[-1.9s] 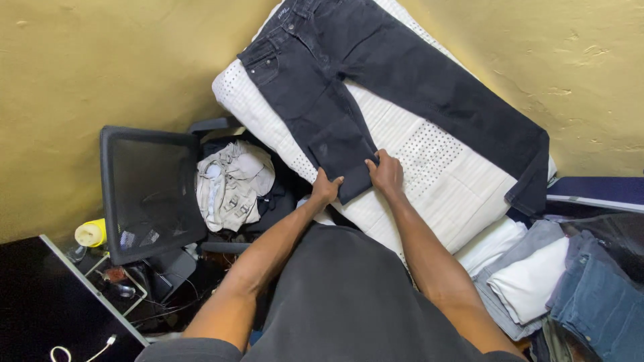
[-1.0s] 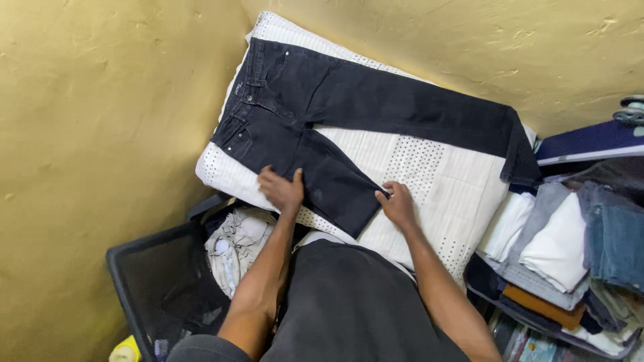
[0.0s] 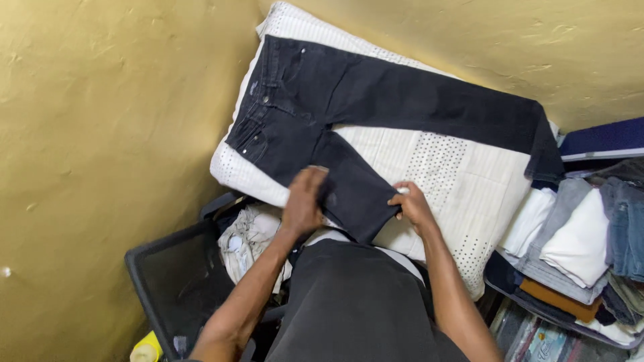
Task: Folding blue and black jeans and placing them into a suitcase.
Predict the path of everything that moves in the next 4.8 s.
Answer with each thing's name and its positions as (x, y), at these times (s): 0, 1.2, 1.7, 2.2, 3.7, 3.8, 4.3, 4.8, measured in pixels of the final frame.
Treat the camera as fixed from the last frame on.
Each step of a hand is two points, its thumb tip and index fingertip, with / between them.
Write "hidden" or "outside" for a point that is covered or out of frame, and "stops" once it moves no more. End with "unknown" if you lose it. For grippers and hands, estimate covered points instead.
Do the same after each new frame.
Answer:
black jeans: (337, 111) (328, 92) (330, 102) (331, 102) (347, 120) (346, 123) (355, 125) (386, 120)
left hand: (317, 206)/(322, 169) (262, 146)/(261, 144) (283, 178)/(263, 177) (289, 183)/(282, 184) (267, 177)/(263, 175) (265, 181)/(263, 183) (386, 187)/(388, 170) (426, 165)/(433, 141)
right hand: (391, 202)/(393, 190) (314, 134)/(312, 114) (292, 177)/(289, 153) (326, 145)/(328, 130) (553, 163)/(556, 156) (554, 186)/(549, 176) (601, 186)/(593, 176) (621, 198)/(625, 189)

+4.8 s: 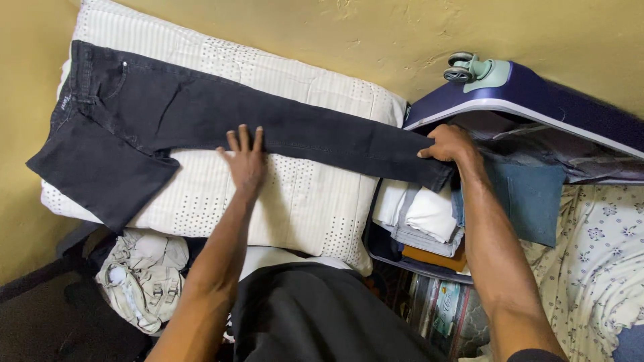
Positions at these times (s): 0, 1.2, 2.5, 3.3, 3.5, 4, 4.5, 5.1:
black jeans: (191, 121) (194, 126) (177, 109) (158, 122) (158, 121) (154, 122) (149, 129) (157, 131)
left hand: (261, 155)/(259, 130) (340, 155)/(339, 126) (292, 112)/(290, 101) (266, 153)/(248, 130) (247, 156)/(227, 135) (131, 169)/(151, 162) (149, 174)/(174, 190) (273, 182)/(270, 153)
right hand: (421, 157)/(427, 146) (446, 136)/(451, 132) (331, 143)/(341, 118) (337, 156)/(343, 134) (337, 155)/(344, 135) (346, 143)/(357, 145) (346, 156)/(354, 156) (333, 134)/(342, 133)

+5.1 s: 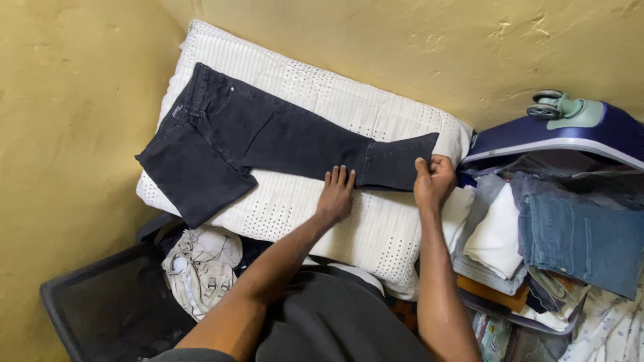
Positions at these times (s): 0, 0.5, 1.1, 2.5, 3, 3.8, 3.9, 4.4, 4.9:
black jeans: (262, 141) (242, 140) (228, 142) (239, 153) (240, 147) (213, 127) (207, 126) (207, 124) (205, 118)
left hand: (350, 198)/(351, 171) (314, 154)/(311, 153) (346, 172)/(350, 164) (324, 201)/(329, 171) (351, 191)/(346, 155) (242, 101)/(249, 105) (233, 98)/(243, 110) (196, 96)/(202, 98) (195, 84)/(180, 86)
right hand: (419, 159)/(427, 159) (332, 134)/(342, 131) (323, 137)/(332, 136) (352, 182)/(361, 187) (349, 173)/(348, 176) (256, 179)/(247, 170) (258, 176)/(248, 152) (254, 176)/(244, 159) (236, 153)/(230, 130)

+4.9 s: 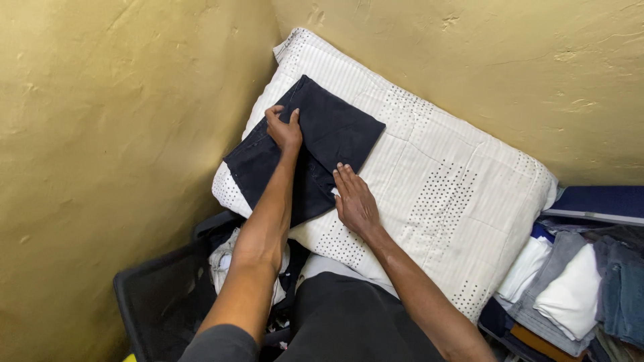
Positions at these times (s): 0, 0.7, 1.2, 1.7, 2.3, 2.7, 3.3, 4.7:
black jeans: (307, 151) (313, 157) (319, 167) (323, 162) (314, 168) (311, 166) (305, 169) (317, 148)
left hand: (298, 111)/(281, 110) (302, 114)/(302, 92) (333, 145)/(328, 112) (279, 165)/(261, 161) (252, 175)/(231, 169) (248, 175)/(232, 174) (244, 189)/(252, 192) (294, 114)/(281, 113)
right hand: (339, 196)/(337, 172) (336, 187)/(344, 163) (362, 169)/(361, 145) (350, 195)/(358, 209) (337, 213)/(345, 222) (332, 217)/(341, 226) (298, 241)/(288, 223) (359, 147)/(365, 143)

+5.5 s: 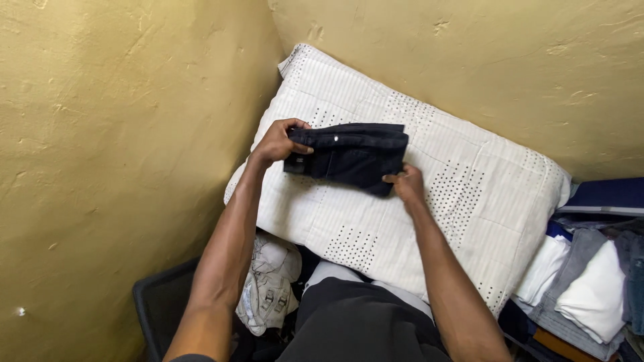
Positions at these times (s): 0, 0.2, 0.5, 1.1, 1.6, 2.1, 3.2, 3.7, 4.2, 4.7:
black jeans: (347, 156) (373, 159) (375, 191) (377, 202) (383, 211) (384, 214) (390, 230) (407, 264) (457, 292) (529, 360)
left hand: (311, 149)/(310, 133) (320, 160)/(327, 149) (328, 198)/(336, 173) (360, 214)/(354, 230) (397, 251)/(394, 261) (395, 260)/(390, 267) (376, 248)/(375, 242) (387, 272)/(384, 251) (407, 297)/(412, 284) outside/(490, 342)
right hand: (385, 178)/(391, 166) (422, 170)/(422, 161) (421, 208)/(418, 204) (426, 203)/(427, 206) (439, 191)/(442, 204) (435, 199)/(437, 202) (413, 233)/(421, 227) (430, 248)/(413, 250) (481, 309)/(471, 289) outside

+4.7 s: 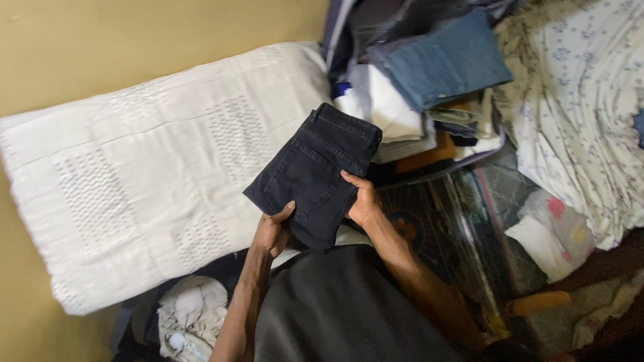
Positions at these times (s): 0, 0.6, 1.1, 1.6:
black jeans: (317, 174) (444, 157) (519, 22) (464, 36)
left hand: (292, 203)/(294, 191) (410, 173)/(399, 164) (422, 160)/(421, 152) (409, 162)/(407, 157)
right hand: (345, 171)/(338, 165) (469, 171)/(456, 159) (545, 30)/(527, 24) (481, 45)/(493, 47)

